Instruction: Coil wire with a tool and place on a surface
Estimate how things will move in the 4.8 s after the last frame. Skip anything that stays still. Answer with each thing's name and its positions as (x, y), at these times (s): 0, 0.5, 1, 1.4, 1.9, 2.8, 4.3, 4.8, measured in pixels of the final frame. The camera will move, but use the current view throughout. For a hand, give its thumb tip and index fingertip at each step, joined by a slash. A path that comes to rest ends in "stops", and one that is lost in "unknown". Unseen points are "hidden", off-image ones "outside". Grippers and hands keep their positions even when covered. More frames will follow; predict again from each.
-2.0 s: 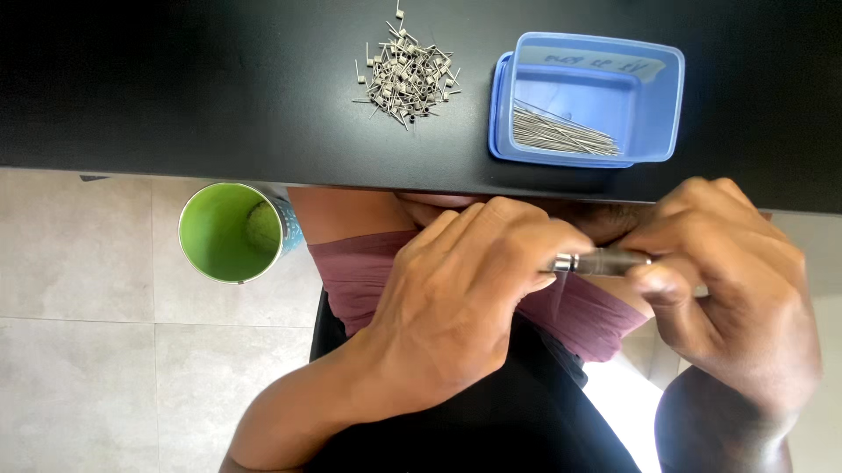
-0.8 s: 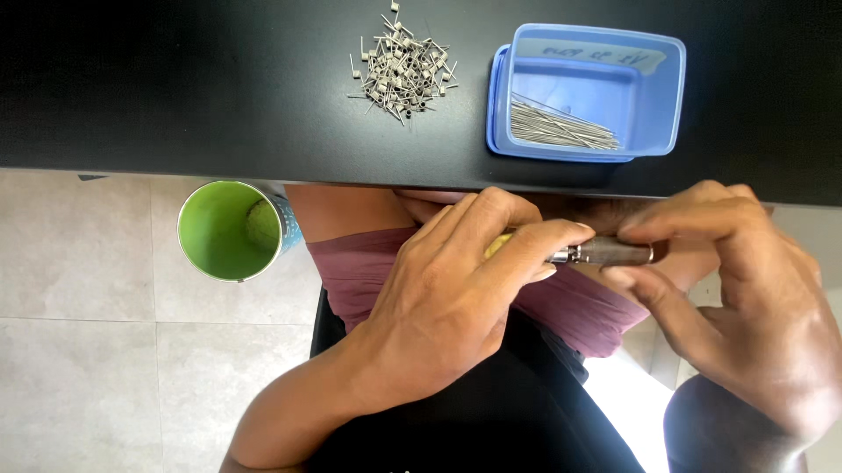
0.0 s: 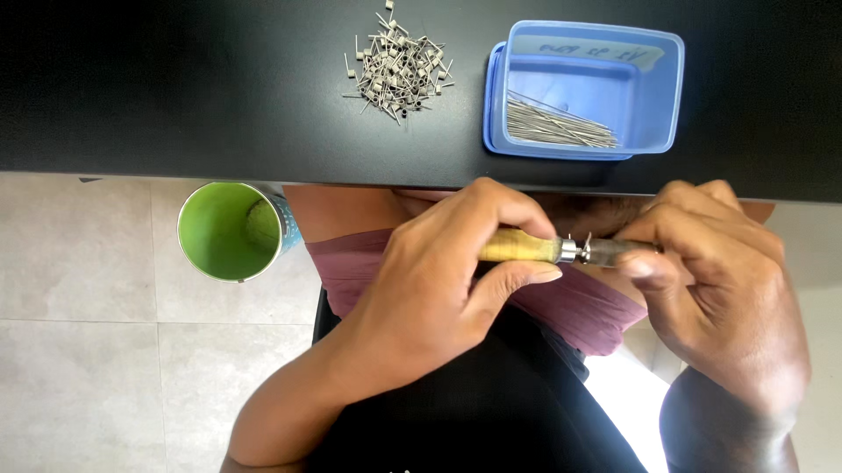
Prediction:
yellow-handled coiling mandrel: (529, 247) (421, 181) (410, 222) (511, 305) (512, 323) (519, 346) (502, 272) (542, 263)
dark cylindrical winding tool: (618, 252) (711, 157) hidden hidden hidden hidden (587, 275) (603, 261)
thin metal wire: hidden hidden hidden hidden (602, 336) (583, 340) (531, 223) (591, 239)
left hand: (553, 266)/(535, 232) (422, 140)/(393, 156) (419, 189)/(388, 191) (526, 306)/(523, 296) (540, 333)/(557, 323) (552, 373)/(558, 357) (525, 294)/(545, 255) (531, 256)/(550, 253)
right hand: (625, 268)/(610, 262) (675, 167)/(657, 133) (583, 130)/(597, 125) (608, 131)/(628, 126) (642, 319)/(644, 305) (605, 330)/(599, 321) (603, 291)/(630, 270) (607, 282)/(602, 260)

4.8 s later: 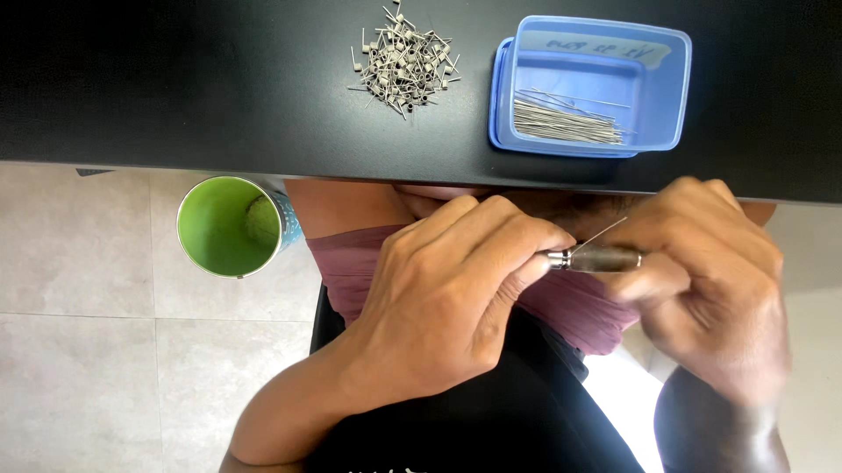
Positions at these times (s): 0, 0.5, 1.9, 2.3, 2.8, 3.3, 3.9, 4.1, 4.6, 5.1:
yellow-handled coiling mandrel: (547, 260) (507, 240) (510, 243) (529, 248) (408, 181) (392, 199) (515, 283) (515, 295) (514, 323) (511, 323)
dark cylindrical winding tool: (606, 259) (609, 252) (617, 253) (620, 257) (733, 148) (722, 116) (708, 74) (735, 146) hidden hidden
thin metal wire: (596, 236) (573, 250) (579, 265) (591, 251) hidden hidden hidden hidden hidden hidden
left hand: (537, 253)/(556, 250) (535, 240)/(576, 226) (540, 250)/(589, 232) (566, 271)/(544, 241) (418, 131)/(386, 157) (392, 156)/(356, 173) (529, 310)/(541, 277) (530, 321)/(547, 299) (550, 345)/(562, 334) (548, 342)/(558, 333)
right hand: (611, 280)/(606, 259) (585, 278)/(624, 229) (585, 292)/(628, 209) (625, 270)/(616, 275) (700, 184)/(683, 164) (594, 125)/(602, 108) (614, 139)/(630, 129) (631, 219)/(630, 207) (601, 312)/(606, 313) (598, 317)/(595, 310)

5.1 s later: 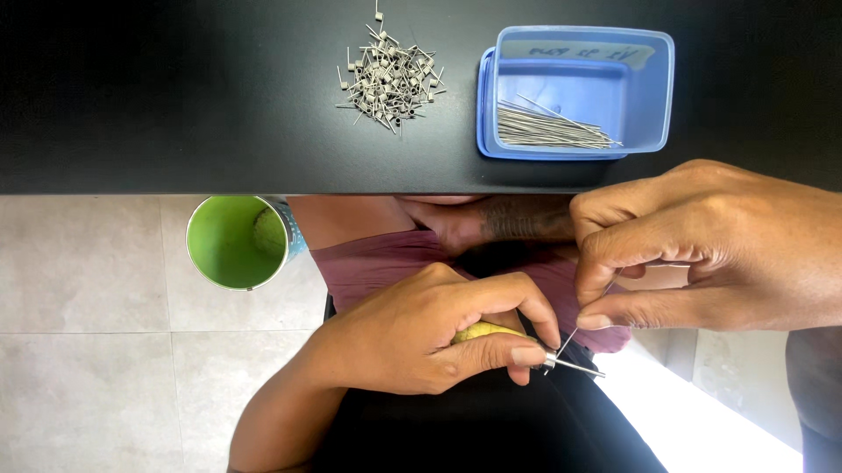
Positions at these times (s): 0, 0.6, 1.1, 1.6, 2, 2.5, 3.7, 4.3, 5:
yellow-handled coiling mandrel: (503, 335) (541, 355) (496, 280) (502, 289) (521, 261) (547, 269) (506, 257) (517, 256) (270, 162)
dark cylindrical winding tool: hidden hidden (632, 273) (604, 291) (593, 261) (608, 264) (608, 262) (610, 262) hidden
thin metal wire: (572, 335) (581, 306) (530, 217) (543, 246) (578, 230) (570, 305) (575, 266) (577, 256) hidden
left hand: (538, 354)/(550, 343) (541, 364)/(572, 356) (519, 296)/(542, 278) (533, 309)/(559, 272) (531, 262)/(542, 255) (540, 261)/(573, 245) (525, 252)/(584, 242) (549, 282)/(524, 239) (304, 98)/(263, 134)
right hand: (589, 326)/(586, 318) (603, 315)/(567, 277) (630, 302)/(657, 249) (624, 308)/(647, 284) (583, 305)/(591, 244) (585, 295)/(621, 241) (637, 266)/(629, 285) (613, 279)/(604, 273) (601, 103)/(600, 95)

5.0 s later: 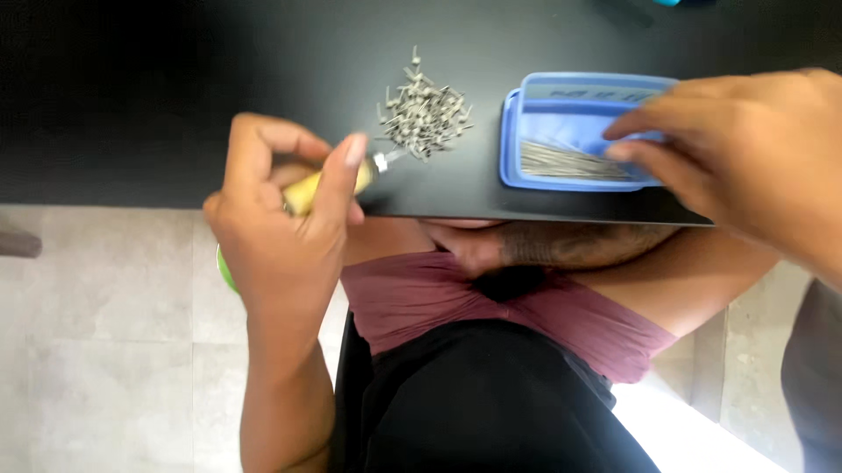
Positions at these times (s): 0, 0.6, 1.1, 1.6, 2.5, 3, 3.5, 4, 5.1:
yellow-handled coiling mandrel: (322, 188) (498, 334) (514, 339) (517, 350) (521, 320) (518, 330) (524, 350) (558, 373) (515, 302)
dark cylindrical winding tool: hidden hidden hidden hidden (664, 266) (690, 287) hidden hidden (618, 305)
thin metal wire: hidden hidden (588, 354) (587, 340) (566, 261) (634, 270) (584, 352) (607, 322) (544, 252)
left hand: (354, 136)/(318, 165) (528, 341)/(519, 334) (539, 356)/(559, 346) (544, 371)/(559, 356) (540, 332)/(565, 322) (542, 357)/(543, 313) (548, 367)/(554, 350) (555, 382)/(580, 372) (535, 318)/(557, 293)
right hand: (613, 142)/(612, 134) (610, 169)/(621, 164) (609, 334)/(618, 336) (577, 349)/(605, 367) (667, 270)/(630, 267) (621, 311)/(629, 314) (587, 348)/(605, 369) (588, 358)/(599, 376) (606, 350)/(659, 316)

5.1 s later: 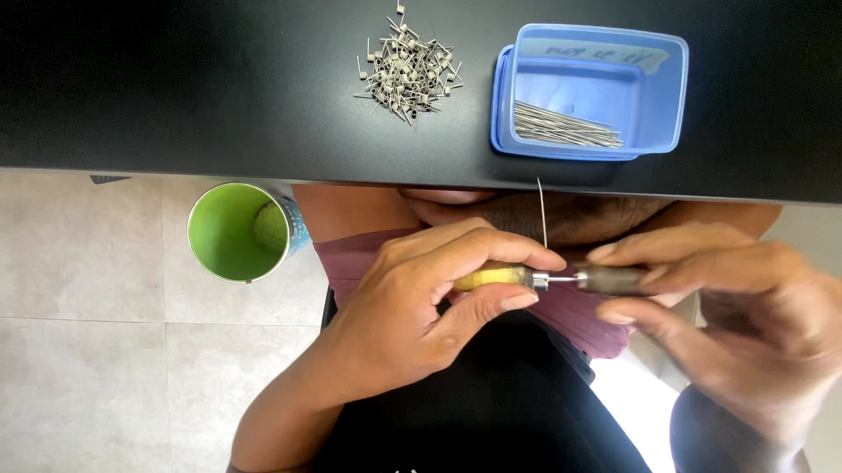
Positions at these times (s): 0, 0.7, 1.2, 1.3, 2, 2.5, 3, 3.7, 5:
yellow-handled coiling mandrel: (508, 276) (552, 259) (511, 248) (509, 243) (521, 252) (515, 249) (533, 251) (280, 109) (506, 329)
dark cylindrical winding tool: (614, 280) (616, 259) (615, 255) (616, 253) (622, 261) (618, 258) (611, 258) hidden hidden
thin metal wire: (542, 221) (606, 234) (583, 282) (591, 228) (587, 278) (581, 270) (589, 253) hidden hidden
left hand: (531, 293)/(553, 266) (551, 253)/(567, 246) (529, 246)/(582, 238) (542, 247)/(575, 228) (537, 252)/(598, 243) (523, 254)/(590, 241) (559, 268)/(544, 237) (311, 38)/(269, 90) (550, 349)/(570, 342)
right hand: (600, 327)/(658, 291) (647, 271)/(623, 261) (627, 239)/(607, 245) (606, 276)/(643, 240) (653, 262)/(637, 284) (645, 264)/(624, 272) (624, 260)/(614, 282) (594, 119)/(609, 100) (632, 328)/(618, 328)

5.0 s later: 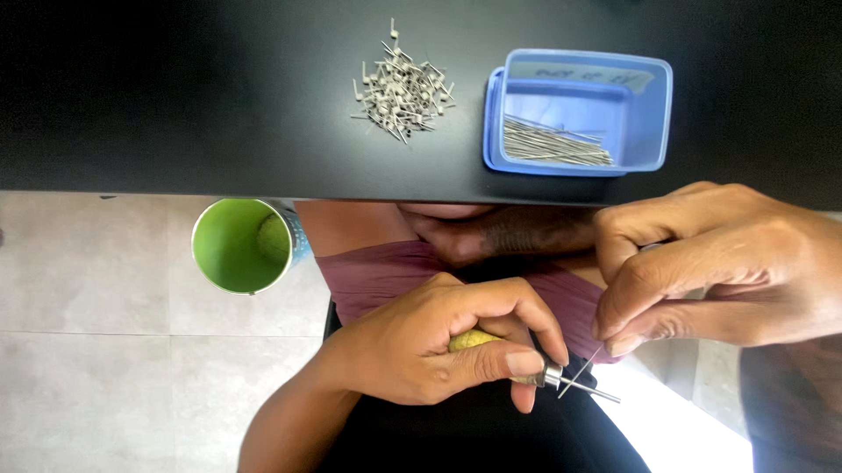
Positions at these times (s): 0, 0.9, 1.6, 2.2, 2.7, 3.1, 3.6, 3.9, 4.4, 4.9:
yellow-handled coiling mandrel: (497, 343) (526, 400) (500, 310) (510, 315) (548, 303) (512, 285) (512, 282) (515, 278) (514, 277) (524, 280)
dark cylindrical winding tool: hidden (654, 288) (639, 307) (603, 311) (616, 299) (615, 290) stops
thin metal wire: (585, 365) (602, 393) (544, 251) (564, 310) (579, 300) (585, 316) (586, 308) (578, 308) (582, 296) (585, 284)
left hand: (539, 363)/(559, 355) (567, 438)/(598, 431) (528, 327)/(545, 310) (541, 334)/(553, 296) (541, 299)/(565, 294) (537, 284)/(579, 277) (546, 289)/(584, 272) (522, 285)/(589, 276) (534, 288)/(589, 274) (559, 308)/(530, 264)
right hand: (616, 342)/(604, 342) (627, 377)/(595, 368) (632, 345)/(665, 286) (610, 335)/(640, 298) (622, 314)/(651, 305) (601, 320)/(631, 270) (625, 300)/(652, 283) (644, 307)/(615, 295) (652, 291)/(620, 280) (621, 304)/(616, 308)

